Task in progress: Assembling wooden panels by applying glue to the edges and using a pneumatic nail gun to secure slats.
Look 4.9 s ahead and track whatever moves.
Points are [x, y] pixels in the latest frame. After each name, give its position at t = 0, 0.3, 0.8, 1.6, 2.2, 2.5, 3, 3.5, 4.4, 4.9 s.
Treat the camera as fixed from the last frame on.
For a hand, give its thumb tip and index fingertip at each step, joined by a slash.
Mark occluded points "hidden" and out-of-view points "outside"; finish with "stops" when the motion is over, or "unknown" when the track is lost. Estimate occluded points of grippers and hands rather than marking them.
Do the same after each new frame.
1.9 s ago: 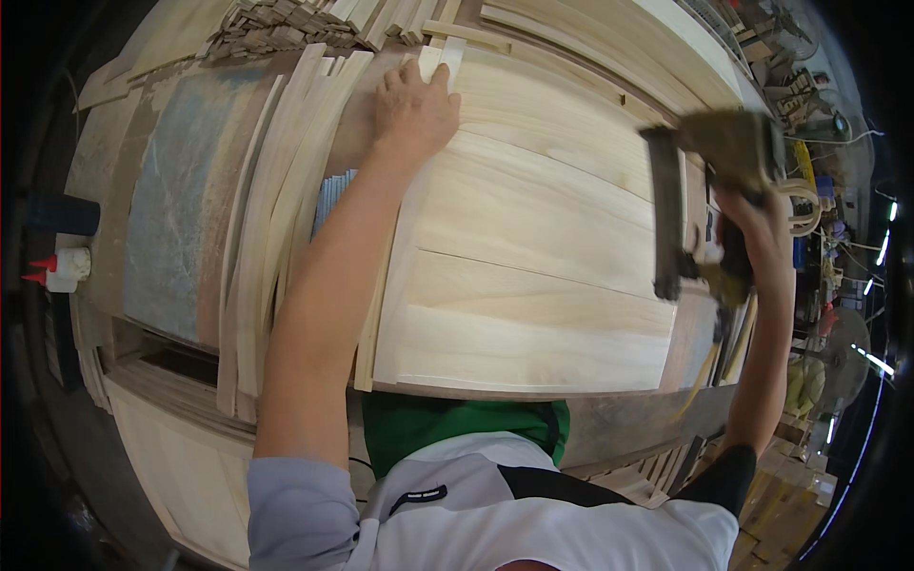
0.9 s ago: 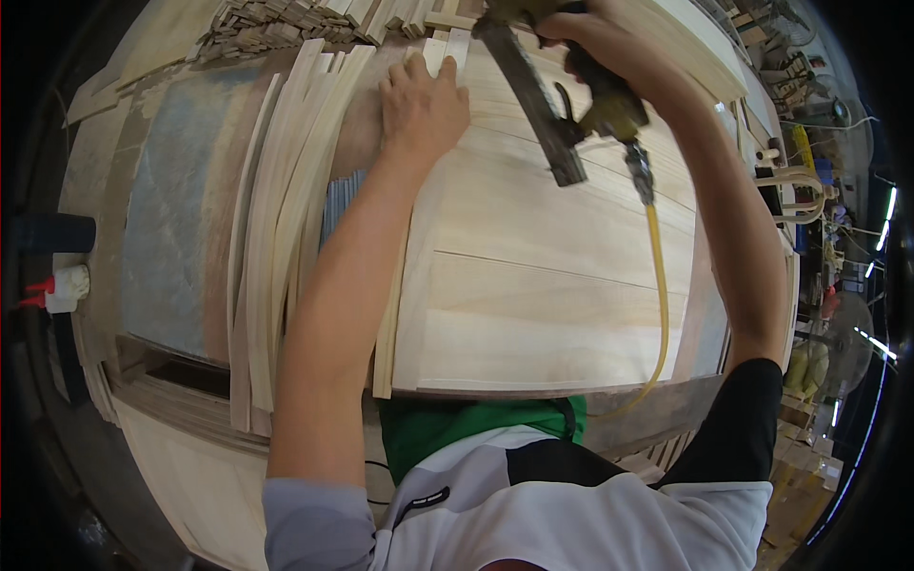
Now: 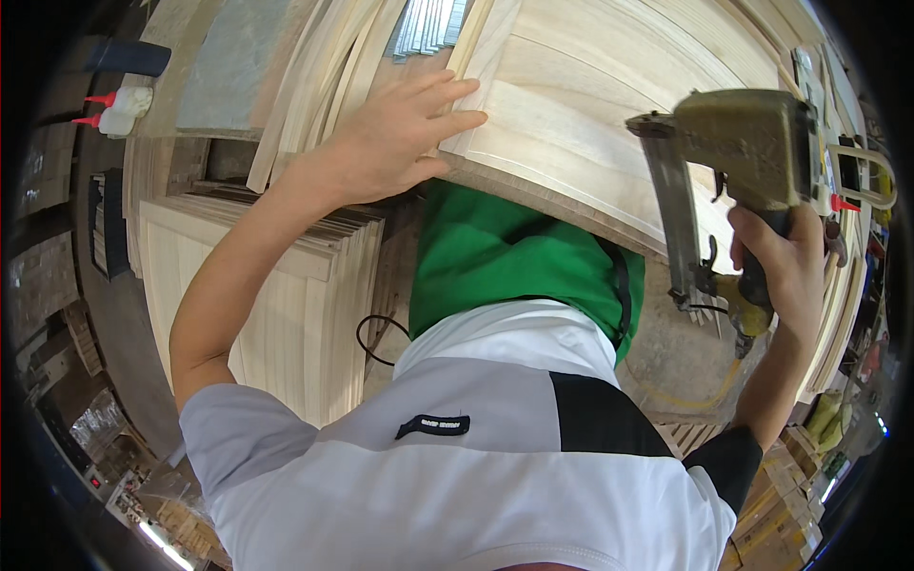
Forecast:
pneumatic nail gun: [731, 186] [688, 165] [580, 140] [688, 142] [749, 62] outside outside outside outside [592, 36]
left hand: [435, 154]/[477, 116] [443, 146]/[485, 114] [447, 144]/[488, 85] [446, 153]/[482, 84] [448, 165]/[478, 108] [444, 175]/[475, 116] [442, 183]/[473, 123] [442, 177]/[477, 117] [446, 168]/[478, 112] [448, 164]/[478, 107]
right hand: [734, 215]/[739, 212] [694, 201]/[701, 194] [584, 189]/[609, 170] [684, 182]/[685, 162] [748, 61]/[748, 70] outside outside outside outside [589, 43]/[603, 49]

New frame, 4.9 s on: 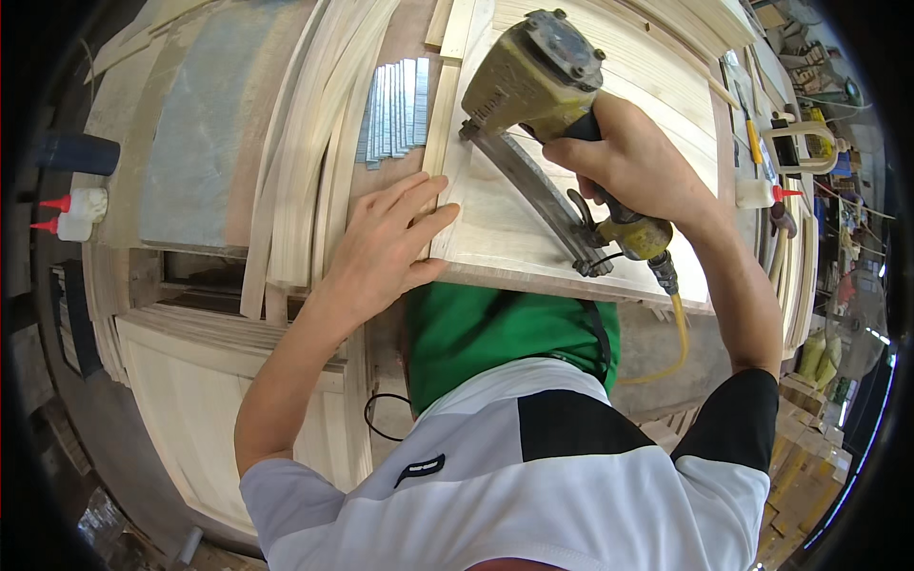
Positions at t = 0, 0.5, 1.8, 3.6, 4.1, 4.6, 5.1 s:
pneumatic nail gun: [557, 136] [543, 182] [753, 268] [758, 285] [751, 271] [760, 271] [762, 124]
thin wooden slat: [271, 121] hidden [282, 74] [593, 22] [590, 19] [607, 21] [612, 25]
left hand: [429, 264]/[451, 209] [434, 253]/[437, 168] [279, 101]/[271, 95] [587, 20]/[590, 10] [572, 15]/[571, 5] [624, 35]/[627, 29] [622, 36]/[624, 27]
right hand: [558, 148]/[565, 143] [564, 216]/[562, 182] [756, 267]/[755, 276] [760, 285]/[757, 294] [756, 276]/[752, 285] [758, 273]/[757, 280] [763, 116]/[758, 125]

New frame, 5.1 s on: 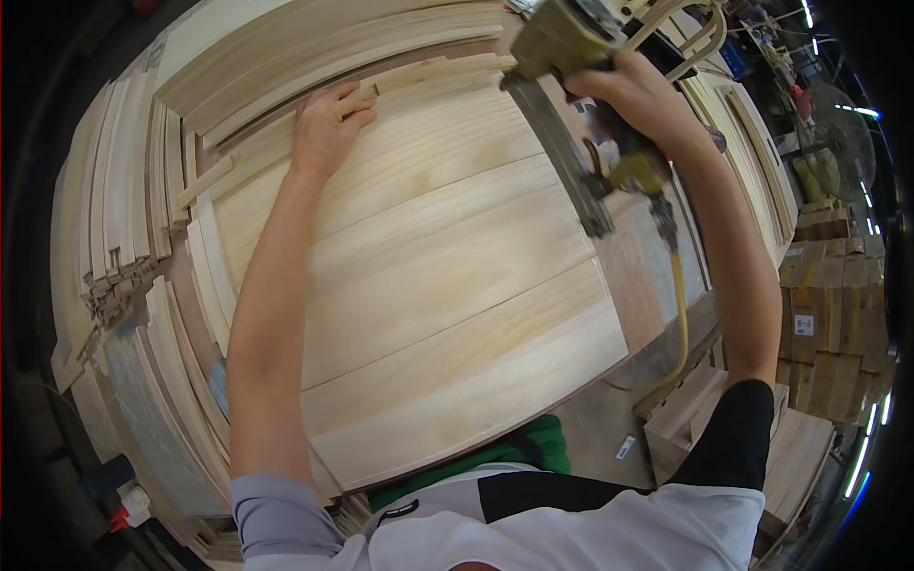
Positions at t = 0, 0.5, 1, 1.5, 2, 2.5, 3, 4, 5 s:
pneumatic nail gun: [583, 93] [535, 81] [536, 64] [410, 84] [229, 173] [332, 120] [426, 84] [453, 81] [731, 302]
thin wooden slat: [354, 108] [336, 117] [325, 128] [312, 129] [324, 129] [313, 135] [298, 130] hidden hidden
thin wooden slat: hidden hidden hidden hidden hidden hidden hidden [201, 420] [328, 363]
left hand: [367, 116]/[365, 99] [367, 115]/[364, 102] [221, 199]/[216, 188] [225, 187]/[218, 188] [229, 184]/[209, 183] [226, 189]/[207, 187] [221, 188]/[215, 186] [205, 407]/[185, 402] [341, 409]/[321, 386]
right hand: [574, 85]/[581, 93] [520, 58]/[533, 71] [522, 58]/[536, 68] [382, 76]/[407, 80] [205, 168]/[225, 162] [309, 113]/[329, 111] [409, 79]/[429, 82] [441, 84]/[471, 87] [779, 296]/[765, 290]

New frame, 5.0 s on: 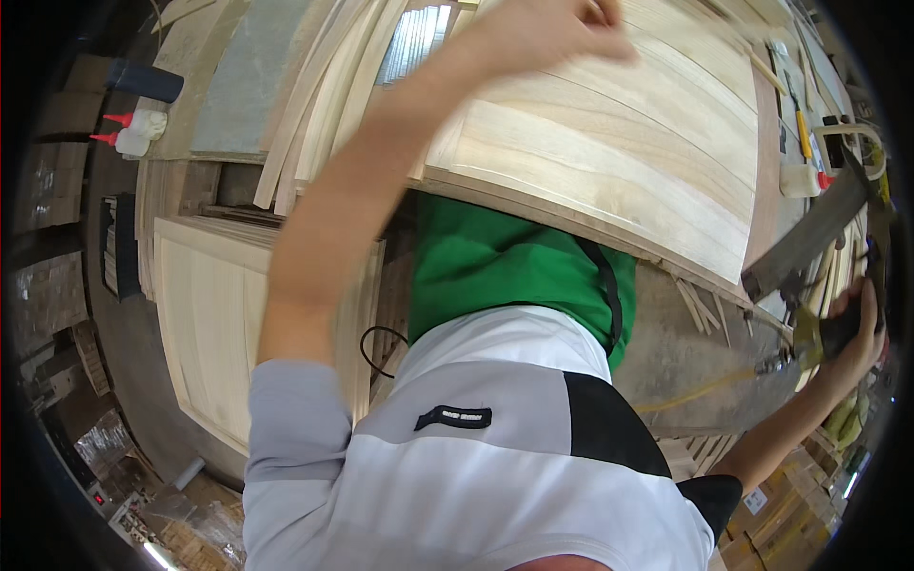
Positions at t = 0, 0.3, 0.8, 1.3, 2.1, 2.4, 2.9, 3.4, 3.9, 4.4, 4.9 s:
pneumatic nail gun: [835, 278] [825, 332] [807, 314] [800, 311] [790, 363] [778, 357] [768, 352] [766, 337] [764, 328] [759, 327] [649, 211]
thin wooden slat: [671, 14] [641, 217] [615, 205] [605, 201] [644, 226] [632, 221] [629, 225] [626, 221] [618, 215] [602, 211] [586, 201]
left hand: [624, 51]/[605, 39] [672, 237]/[673, 217] [640, 228]/[658, 212] [634, 231]/[654, 210] [623, 235]/[648, 210] [695, 269]/[715, 244] [695, 263]/[710, 249] [696, 265]/[707, 253] [696, 264]/[707, 251] [519, 198]/[549, 163] [444, 169]/[457, 145]
right hand: [867, 287]/[857, 286] [847, 360]/[845, 346] [822, 339]/[820, 330] [813, 335]/[812, 327] [786, 370]/[784, 368] [772, 366]/[770, 366] [764, 360]/[762, 365] [763, 346]/[760, 356] [760, 335]/[761, 347] [760, 339]/[762, 341] [642, 248]/[656, 238]

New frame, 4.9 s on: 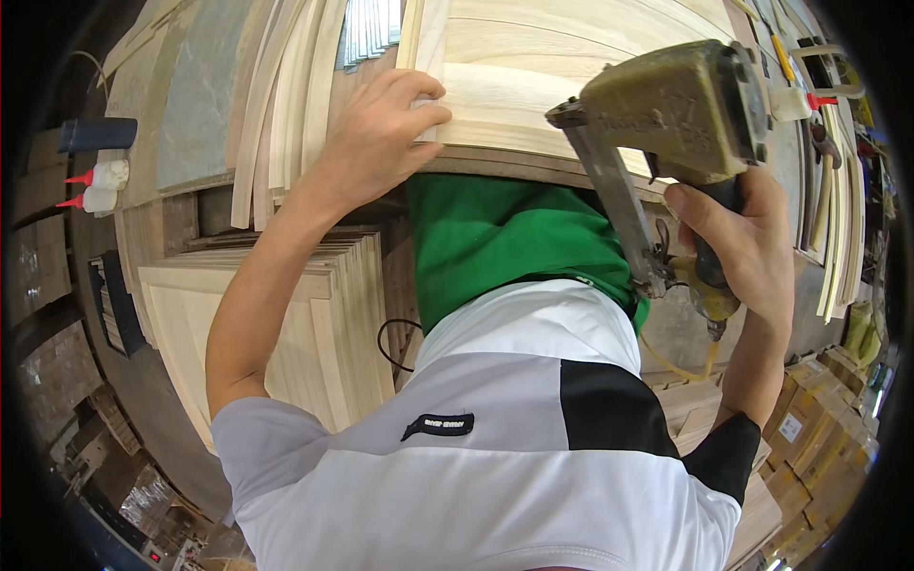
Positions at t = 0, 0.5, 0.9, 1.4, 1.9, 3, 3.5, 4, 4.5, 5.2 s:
pneumatic nail gun: [671, 150] [591, 131] [603, 134] [753, 217] [816, 220] [799, 201] [799, 200] [802, 210] [804, 206] [804, 194]
thin wooden slat: [593, 150] [604, 147] [606, 157] [588, 158] [594, 192] stops
thin wooden slat: hidden hidden hidden hidden hidden [241, 71] [278, 64] hidden hidden hidden
left hand: [430, 143]/[440, 114] [444, 140]/[451, 117] [439, 140]/[449, 116] [425, 146]/[444, 116] [397, 136]/[415, 109] [254, 46]/[247, 44] [268, 19]/[264, 14] outside outside [599, 85]/[598, 85]
right hand: [674, 190]/[682, 177] [591, 172]/[605, 147] [614, 185]/[628, 152] [748, 243]/[752, 233] [818, 217]/[816, 229] [806, 192]/[803, 206] [807, 199]/[805, 213] [806, 209]/[806, 215] [808, 207]/[807, 214] [809, 194]/[807, 208]

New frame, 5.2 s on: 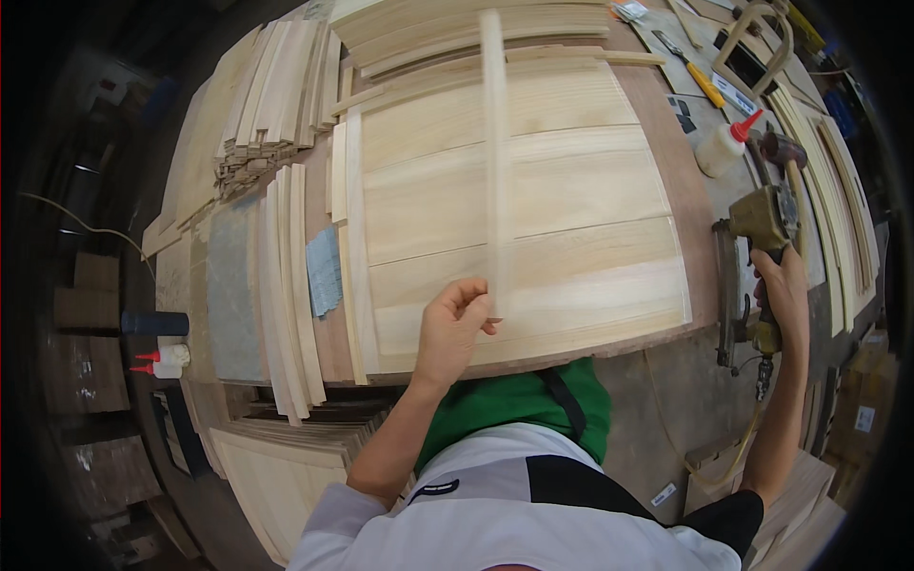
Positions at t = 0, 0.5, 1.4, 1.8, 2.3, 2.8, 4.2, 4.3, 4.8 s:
pneumatic nail gun: [754, 254] [755, 250] [757, 251] [755, 252] [758, 270] [758, 265] [654, 71] [648, 71] [759, 205]
pale wooden slat: [496, 164] [541, 167] [655, 190] [651, 185] [647, 183] [649, 188] [652, 168] [650, 169] [644, 168]
left hand: [481, 290]/[487, 283] [554, 167]/[530, 146] [665, 177]/[654, 155] [661, 173]/[648, 151] [658, 159]/[643, 132] [662, 162]/[642, 130] [648, 144]/[642, 125] [648, 143]/[641, 125] [638, 136]/[635, 122]
right hand: [758, 252]/[764, 264] [757, 251]/[762, 258] [756, 253]/[761, 256] [755, 255]/[761, 261] [762, 246]/[759, 242] [758, 260]/[761, 267] [645, 43]/[652, 53] [635, 42]/[646, 54] [755, 184]/[761, 196]

